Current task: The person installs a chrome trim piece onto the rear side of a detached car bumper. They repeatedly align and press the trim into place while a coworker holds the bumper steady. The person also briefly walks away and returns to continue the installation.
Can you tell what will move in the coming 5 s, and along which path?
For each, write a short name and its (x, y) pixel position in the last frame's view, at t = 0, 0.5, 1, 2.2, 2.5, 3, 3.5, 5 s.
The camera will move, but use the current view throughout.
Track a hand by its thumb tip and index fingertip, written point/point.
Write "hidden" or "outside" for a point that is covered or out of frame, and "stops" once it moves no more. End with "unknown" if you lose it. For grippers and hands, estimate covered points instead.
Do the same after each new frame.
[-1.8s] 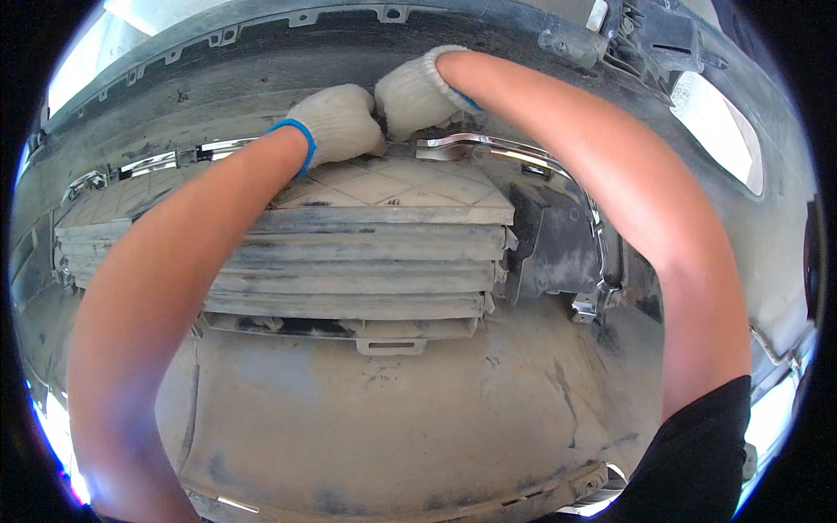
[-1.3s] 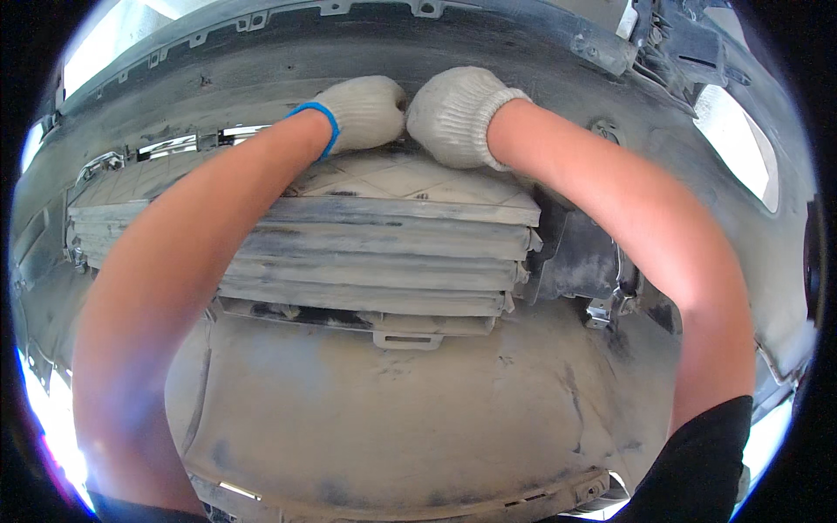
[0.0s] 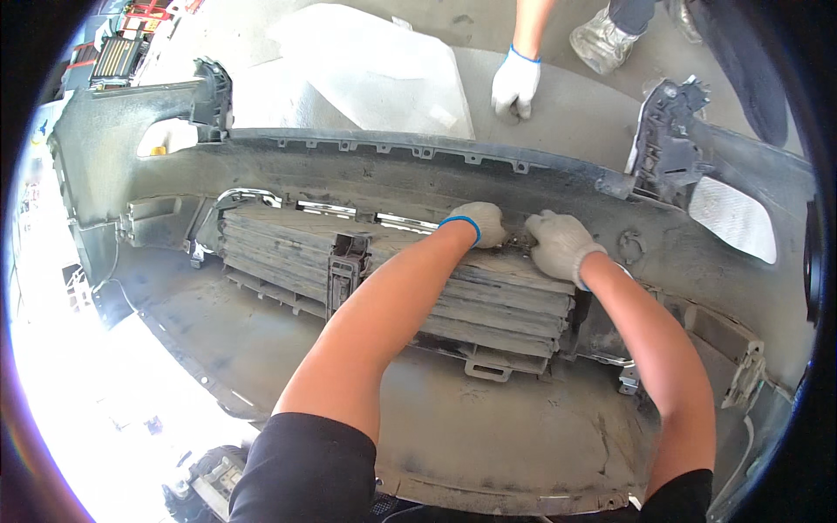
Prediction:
dusty car bumper with grille and chrome trim: (347, 272) (374, 340) (328, 345) (344, 313) (333, 303) (343, 309) (345, 324) (365, 248)
left hand: (502, 232)/(492, 229) (508, 282)/(516, 269) (265, 399)/(258, 389) (382, 343)/(381, 351) (368, 334)/(376, 345) (372, 333)/(382, 341) (367, 334)/(376, 339) (379, 346)/(387, 346)
right hand: (539, 238)/(533, 231) (576, 307)/(575, 301) (534, 456)/(536, 449) (551, 471)/(547, 467) (549, 471)/(543, 463) (558, 478)/(549, 468) (553, 483)/(547, 470) (598, 447)/(595, 434)

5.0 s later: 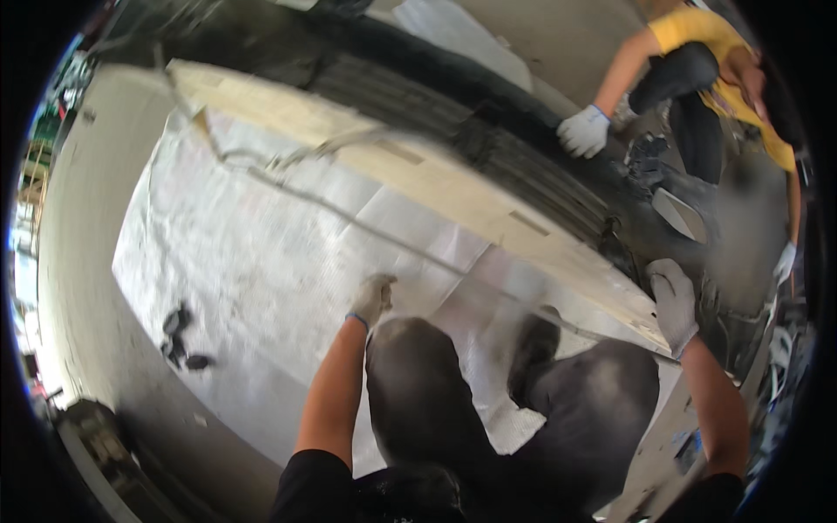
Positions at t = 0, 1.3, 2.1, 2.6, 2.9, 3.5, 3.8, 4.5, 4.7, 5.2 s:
dusty car bumper with grille and chrome trim: (473, 144) (464, 180) (464, 177) (465, 176) (465, 178) (465, 177) (464, 179) (463, 177) (463, 178) (458, 183)
left hand: (385, 278)/(393, 280) (383, 74)/(380, 83) (432, 121)/(432, 111) (430, 121)/(431, 111) (428, 120)/(430, 111) (430, 120)/(435, 108) (428, 120)/(431, 109) stops
right hand: (659, 276)/(652, 270) (488, 136)/(485, 138) (454, 142)/(452, 144) (457, 139)/(452, 141) (457, 140)/(453, 142) (454, 141)/(452, 142) (454, 143)/(455, 145) (451, 140)/(453, 141) (453, 140)/(454, 142) (450, 146)/(445, 148)

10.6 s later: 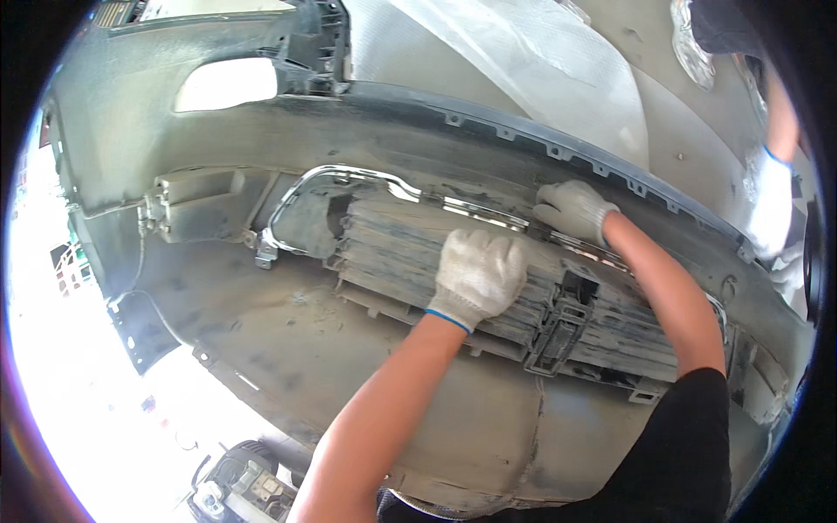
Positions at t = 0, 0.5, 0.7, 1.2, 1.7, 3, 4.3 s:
dusty car bumper with grille and chrome trim: (560, 324) (547, 340) (531, 351) (540, 316) (538, 314) (375, 359) (398, 360)
left hand: (511, 263)/(507, 259) (520, 253)/(514, 245) (511, 222)/(505, 208) (550, 216)/(543, 202) (405, 356)/(376, 329) (346, 403)/(344, 384) (340, 404)/(334, 381)
right hand: (535, 209)/(543, 206) (543, 240)/(541, 219) (525, 262)/(529, 241) (539, 247)/(530, 221) (551, 217)/(550, 208) (304, 185)/(313, 175) (311, 181)/(323, 172)

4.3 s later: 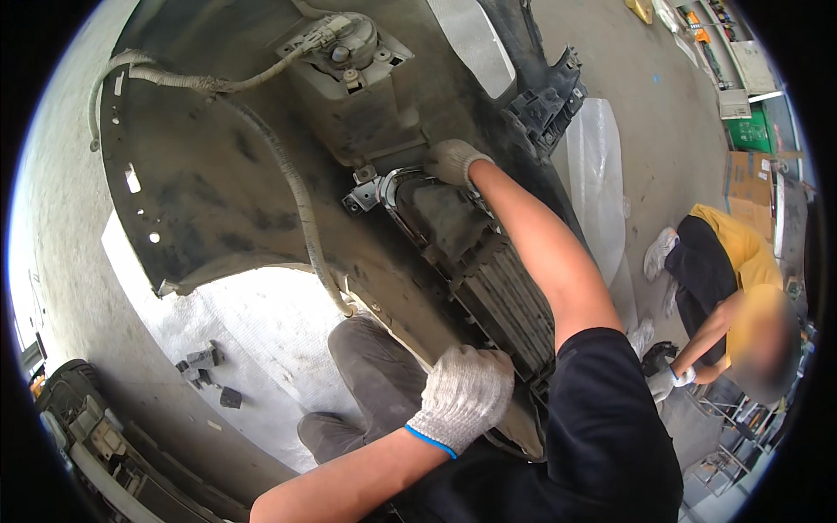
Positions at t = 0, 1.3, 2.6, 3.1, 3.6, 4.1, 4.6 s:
dusty car bumper with grille and chrome trim: (523, 360) (533, 355) (516, 328) (533, 280) (560, 290) (579, 355) (579, 355)
left hand: (494, 388)/(484, 368) (478, 367)/(465, 359) (465, 366)/(475, 345) (288, 436)/(286, 434) (366, 447)/(365, 452) (365, 442)/(360, 448) (378, 417)/(370, 409)
right hand: (427, 167)/(430, 165) (583, 285)/(579, 286) (582, 306)/(581, 306) (601, 320)/(599, 311) (600, 473)/(603, 466) (545, 519)/(546, 514) (453, 471)/(450, 470)

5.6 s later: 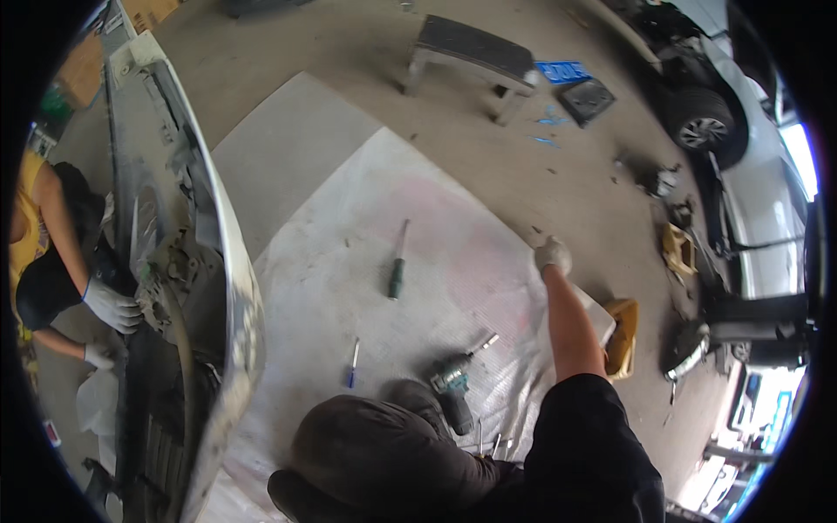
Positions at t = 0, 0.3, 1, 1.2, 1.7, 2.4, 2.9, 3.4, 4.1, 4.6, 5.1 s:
dusty car bumper with grille and chrome trim: (163, 405) (149, 462) (123, 482) (124, 483) (118, 493) (147, 473) (152, 472) (152, 472) (155, 476) (151, 473) (149, 471)
left hand: (153, 497)/(151, 490) (167, 483)/(170, 475) (187, 489)/(186, 482) (192, 493)/(194, 488) (162, 482)/(183, 460) (204, 380)/(206, 376) (213, 370)/(216, 370) (213, 367)/(215, 367) (211, 367)/(214, 368) (211, 364)/(214, 363) (209, 363)/(204, 350)
right hand: (545, 245)/(547, 246) (554, 240)/(558, 244) (292, 297)/(271, 274) (205, 385)/(197, 367) (165, 445)/(148, 430) (215, 315)/(226, 308) (223, 338)/(241, 332) (232, 323)/(245, 320) (233, 329)/(249, 321) (228, 317)/(241, 310) (221, 304)/(230, 297)

